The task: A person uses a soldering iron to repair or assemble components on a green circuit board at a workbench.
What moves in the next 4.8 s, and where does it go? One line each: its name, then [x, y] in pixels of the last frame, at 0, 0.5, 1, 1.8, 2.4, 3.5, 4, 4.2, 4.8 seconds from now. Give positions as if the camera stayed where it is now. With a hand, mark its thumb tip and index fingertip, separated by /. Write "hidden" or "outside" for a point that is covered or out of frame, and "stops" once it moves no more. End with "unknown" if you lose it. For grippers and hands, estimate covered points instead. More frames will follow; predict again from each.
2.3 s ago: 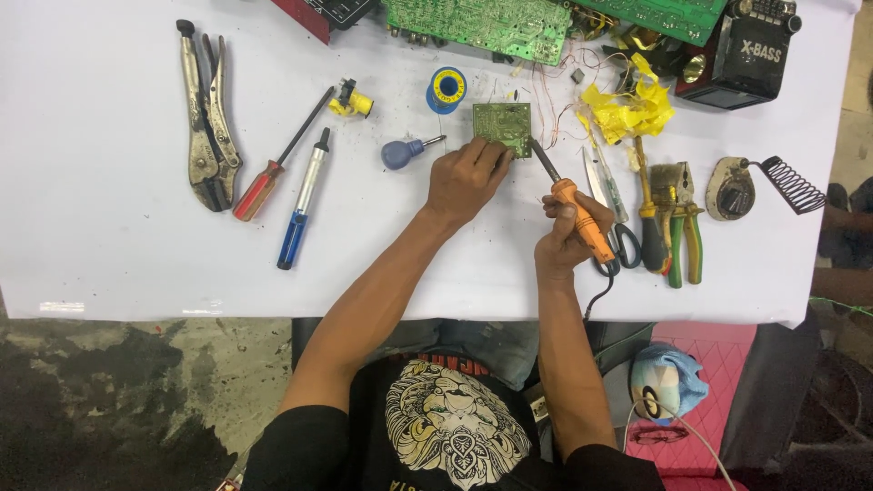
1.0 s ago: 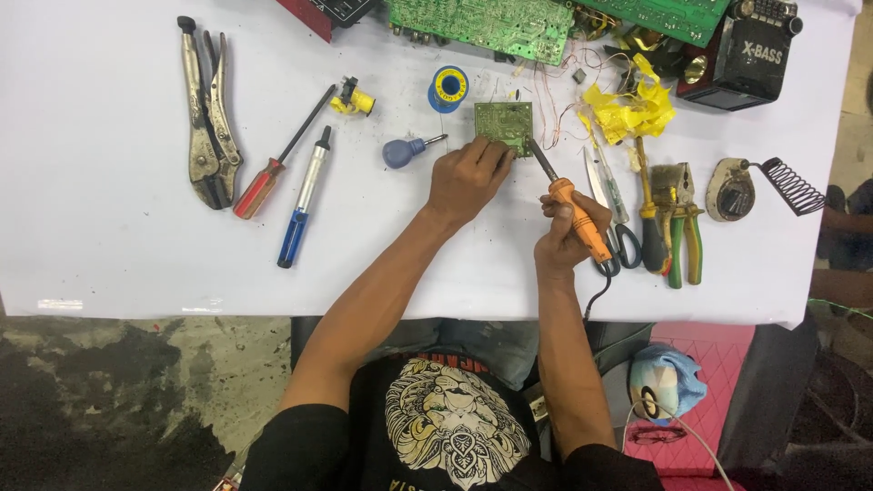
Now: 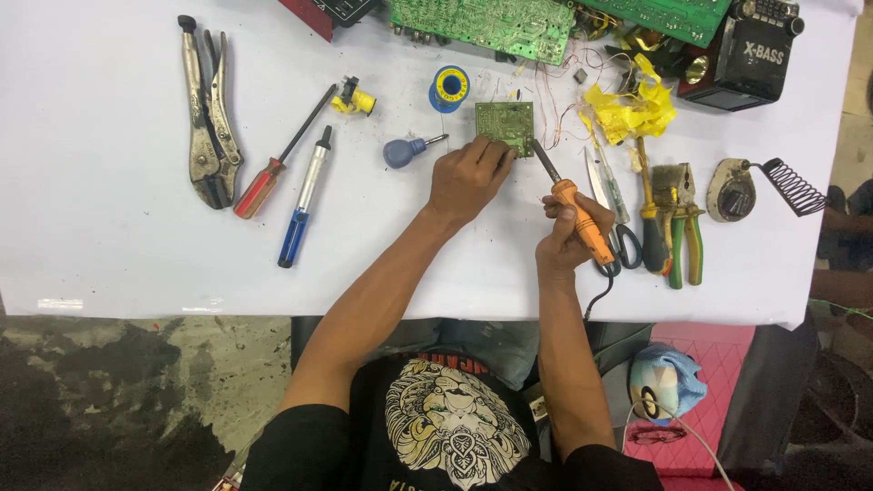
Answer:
orange soldering iron: [577, 211] [577, 212] [574, 213] [573, 209] [588, 207] [607, 197] [578, 206] [572, 205] [558, 198]
left hand: [507, 150]/[501, 152] [508, 149]/[502, 150] [509, 149]/[503, 149] [509, 149]/[503, 151] [509, 151]/[504, 152] [499, 149]/[498, 151] [479, 147]/[477, 149] stops
right hand: [569, 206]/[573, 196] [568, 207]/[573, 195] [566, 209]/[571, 197] [565, 204]/[571, 193] [575, 205]/[583, 190] [567, 193]/[573, 164] [550, 207]/[550, 175] [546, 209]/[547, 176] [535, 204]/[533, 175]

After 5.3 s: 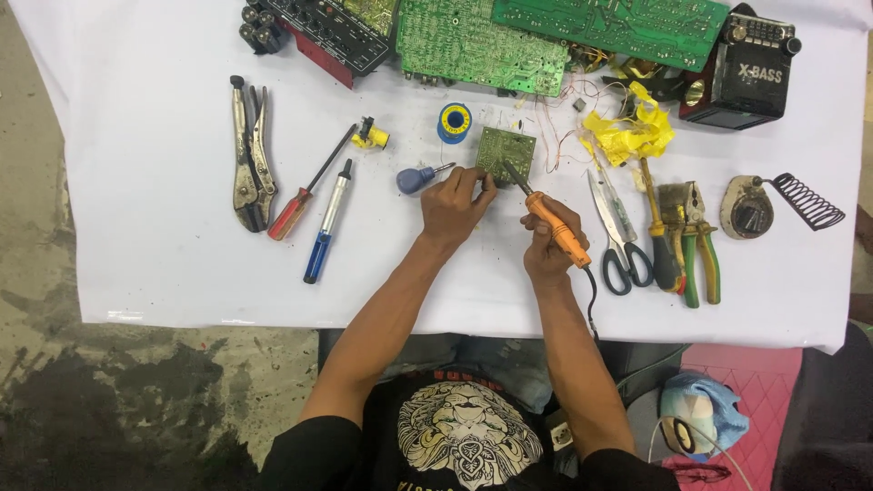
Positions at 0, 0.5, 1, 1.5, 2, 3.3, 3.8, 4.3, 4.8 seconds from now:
orange soldering iron: [550, 218] [559, 218] [844, 338] outside [843, 259] [819, 242] stops
blue and yellow solder wire spool: [454, 123] [454, 123] [454, 123] [454, 123] [454, 123] [471, 95] [337, 34] [313, 108] [303, 118]
stubby blue screwdriver: [419, 177] [419, 177] [419, 177] [419, 177] [419, 177] [394, 189] [395, 205] stops
left hand: [482, 174]/[481, 178] [484, 174]/[483, 177] [449, 193]/[449, 195] [417, 191]/[417, 188] [427, 198]/[425, 198] [397, 201]/[383, 180] [397, 216]/[385, 199] stops
right hand: [543, 225]/[542, 199] [552, 225]/[550, 199] [855, 348]/[846, 332] outside [852, 258]/[850, 243] [479, 112]/[466, 73] [353, 55]/[331, 12] [321, 121]/[297, 93] [407, 143]/[405, 94]

